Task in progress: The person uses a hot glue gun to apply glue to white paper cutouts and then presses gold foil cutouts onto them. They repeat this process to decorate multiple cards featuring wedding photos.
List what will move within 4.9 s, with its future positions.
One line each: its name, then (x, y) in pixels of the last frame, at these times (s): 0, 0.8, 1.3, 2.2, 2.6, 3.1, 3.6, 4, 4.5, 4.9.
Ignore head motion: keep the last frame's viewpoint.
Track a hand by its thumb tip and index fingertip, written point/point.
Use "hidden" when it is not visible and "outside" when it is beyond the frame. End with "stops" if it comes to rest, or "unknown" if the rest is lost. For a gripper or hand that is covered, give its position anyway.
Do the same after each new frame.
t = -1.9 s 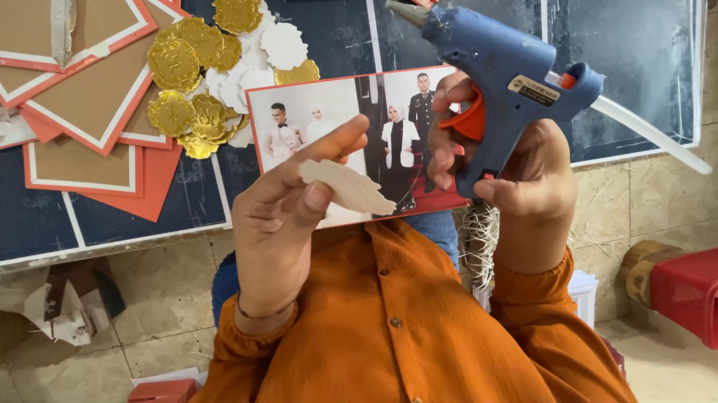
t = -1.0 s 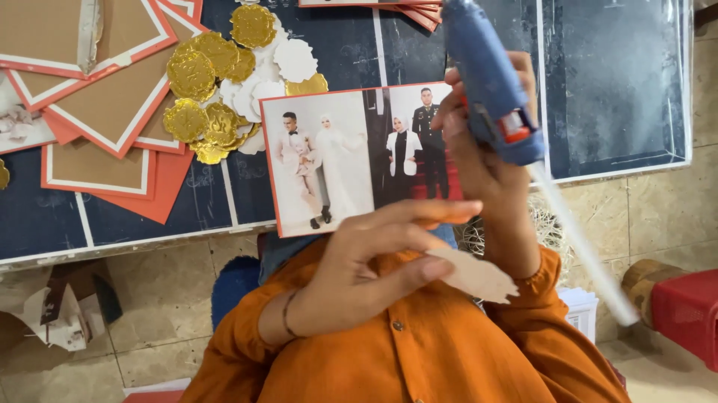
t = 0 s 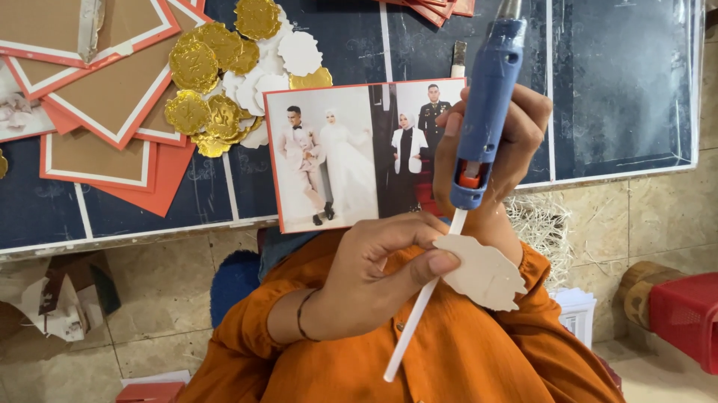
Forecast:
blue hot glue gun: (489, 112) (494, 115) (480, 114) (487, 201) (478, 199) (473, 195) (473, 198) (468, 200) (477, 192) (472, 192)
gold foil cutout with white back: (480, 272) (474, 271) (485, 267) (359, 136) (360, 136) (361, 136) (357, 135) (342, 126) (350, 129) (342, 126)
left hand: (447, 253)/(456, 264) (442, 256)/(454, 257) (456, 256)/(462, 260) (340, 155)/(340, 167) (339, 154)/(339, 167) (339, 153)/(339, 166) (333, 152)/(332, 155) (321, 147)/(319, 150) (330, 147)/(330, 157) (320, 144)/(317, 149)
right hand: (460, 118)/(479, 105) (469, 118)/(482, 117) (468, 122)/(466, 123) (441, 224)/(480, 197) (411, 199)/(475, 198) (409, 192)/(477, 197) (411, 198)/(478, 204) (410, 198)/(479, 208) (412, 187)/(480, 200) (410, 189)/(479, 201)

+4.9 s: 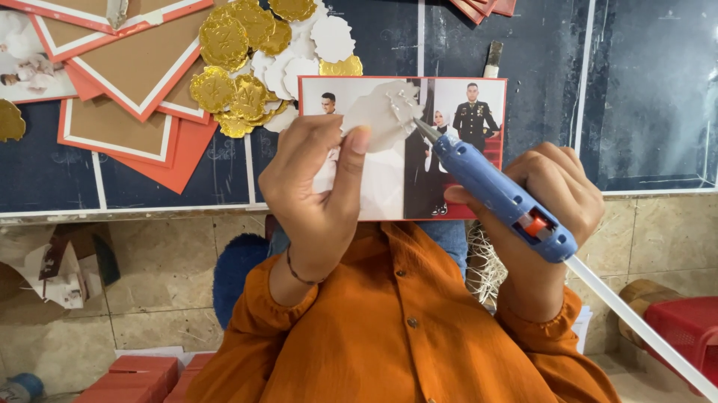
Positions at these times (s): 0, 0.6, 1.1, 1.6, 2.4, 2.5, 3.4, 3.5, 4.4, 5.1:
blue hot glue gun: (500, 196) (591, 79) (556, 91) stops
gold foil cutout with white back: (381, 116) (361, 89) (391, 105) (390, 123) (411, 143) (411, 144) (405, 146) stops
left hand: (359, 133)/(352, 138) (345, 105)/(338, 130) (381, 123)/(353, 112) (392, 143)/(367, 158) (382, 142)/(372, 149) (382, 142)/(374, 152) (381, 146)/(367, 159) (381, 147)/(365, 161) (393, 149)/(362, 113) unknown
right hand: (441, 187)/(509, 205) (569, 113)/(601, 96) (577, 95)/(615, 70) (405, 152)/(408, 146) (432, 150)/(439, 159) (431, 149)/(438, 159) (423, 152)/(436, 169) (422, 152)/(437, 170) (421, 145)/(416, 131) (575, 148)/(580, 148)

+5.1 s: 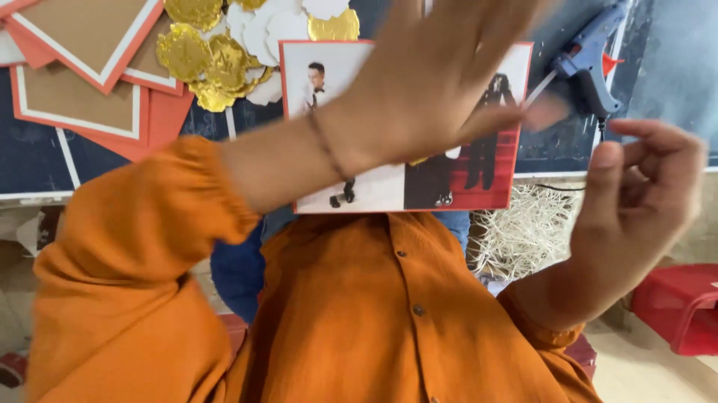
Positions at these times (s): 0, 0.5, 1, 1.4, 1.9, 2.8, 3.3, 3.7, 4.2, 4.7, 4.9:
gold foil cutout with white back: (420, 158) (420, 158) (420, 158) (421, 134) (414, 134) (412, 136) (412, 136) (412, 136) (412, 136) (336, 131) (389, 137)
right hand: (615, 137)/(620, 135) (561, 143)/(576, 139) (519, 149)/(532, 139) (490, 149)/(505, 133) (456, 182)/(488, 138) (415, 216)/(459, 135) (441, 184)/(466, 140) (443, 177)/(464, 140) (445, 174)/(465, 137) (459, 187)/(480, 143) (474, 167)/(512, 119)

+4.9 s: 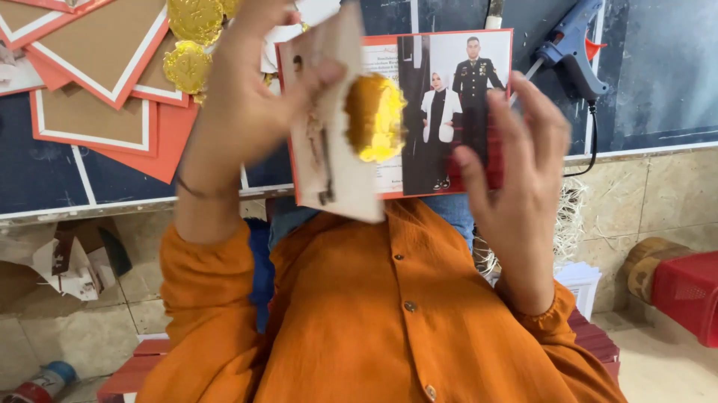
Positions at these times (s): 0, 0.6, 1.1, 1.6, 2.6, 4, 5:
blue hot glue gun: (569, 43) (569, 43) (569, 43) (569, 43) (569, 43) outside (677, 116)
gold foil cutout with white back: (376, 118) (447, 127) (491, 11) hidden hidden hidden hidden
gold foil cutout with white back: hidden hidden hidden (174, 10) (398, 145) (567, 138) (548, 173)
red-bordered wedding photo card: (401, 116) (442, 127) (488, 16) outside outside hidden hidden
left hand: (338, 62)/(308, 4) (269, 96)/(240, 39) (165, 53)/(143, 33) (181, 7)/outside (361, 138)/(361, 148) (553, 159)/(573, 145) (527, 187)/(537, 168)
right hand: (462, 144)/(492, 93) (525, 133)/(527, 142) (598, 6)/(592, 37) outside (412, 148)/(429, 170) outside (601, 141)/(639, 96)

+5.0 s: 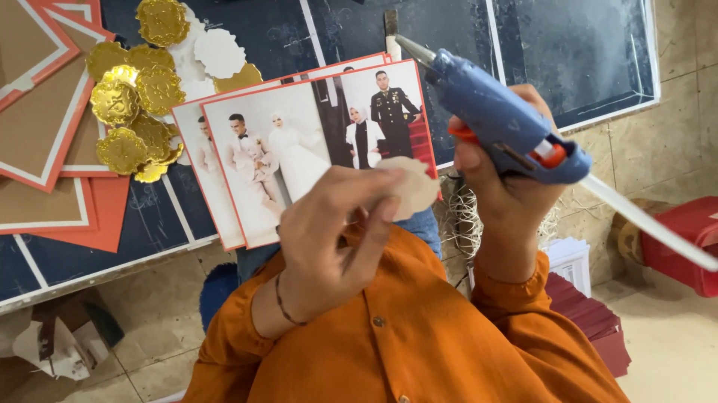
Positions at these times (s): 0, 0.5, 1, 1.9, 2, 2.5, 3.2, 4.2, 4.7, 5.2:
blue hot glue gun: (503, 114) (495, 111) (477, 117) (474, 180) (436, 207) (404, 212) (402, 206) (397, 211) (427, 126) (422, 109)
gold foil cutout with white back: (404, 187) (459, 262) (451, 274) (307, 163) (301, 162) (295, 168) (297, 165) (281, 158) (326, 227) (440, 273)
left hand: (388, 204)/(394, 185) (483, 288)/(492, 257) (482, 277)/(466, 276) (300, 176)/(285, 178) (293, 176)/(284, 175) (285, 179)/(286, 176) (288, 178)/(285, 172) (262, 169)/(268, 163) (308, 221)/(314, 211) (424, 262)/(436, 261)
right hand: (461, 145)/(491, 96) (454, 118)/(482, 109) (436, 121)/(470, 113) (443, 196)/(471, 158) (410, 219)/(436, 188) (371, 219)/(417, 198) (369, 208)/(416, 197) (367, 216)/(423, 217) (405, 146)/(447, 130) (390, 139)/(428, 102)

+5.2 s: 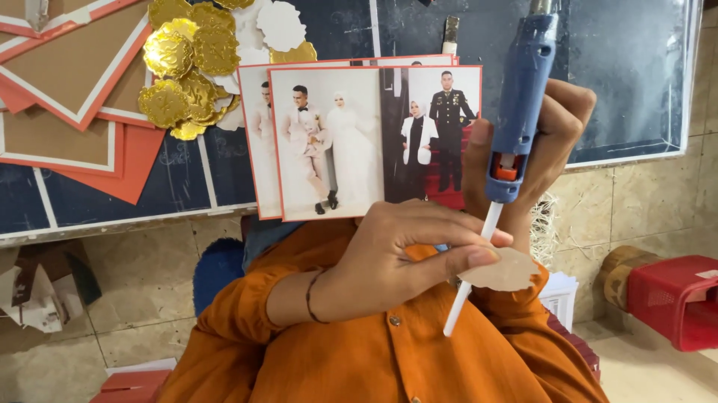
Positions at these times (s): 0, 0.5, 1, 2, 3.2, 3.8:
blue hot glue gun: (521, 106) (520, 109) (505, 114) (514, 130) (452, 209) (451, 204)
gold foil cutout with white back: (500, 269) (502, 268) (494, 268) (497, 293) (341, 148) (336, 140)
left hand: (488, 256)/(494, 257) (486, 252)/(488, 255) (483, 253)/(485, 258) (480, 269)/(489, 268) (319, 152)/(322, 140) (313, 147)/(322, 142)
right hand: (482, 130)/(518, 103) (481, 133)/(511, 106) (472, 134)/(502, 109) (471, 147)/(510, 115) (418, 228)/(465, 203) (416, 222)/(465, 199)

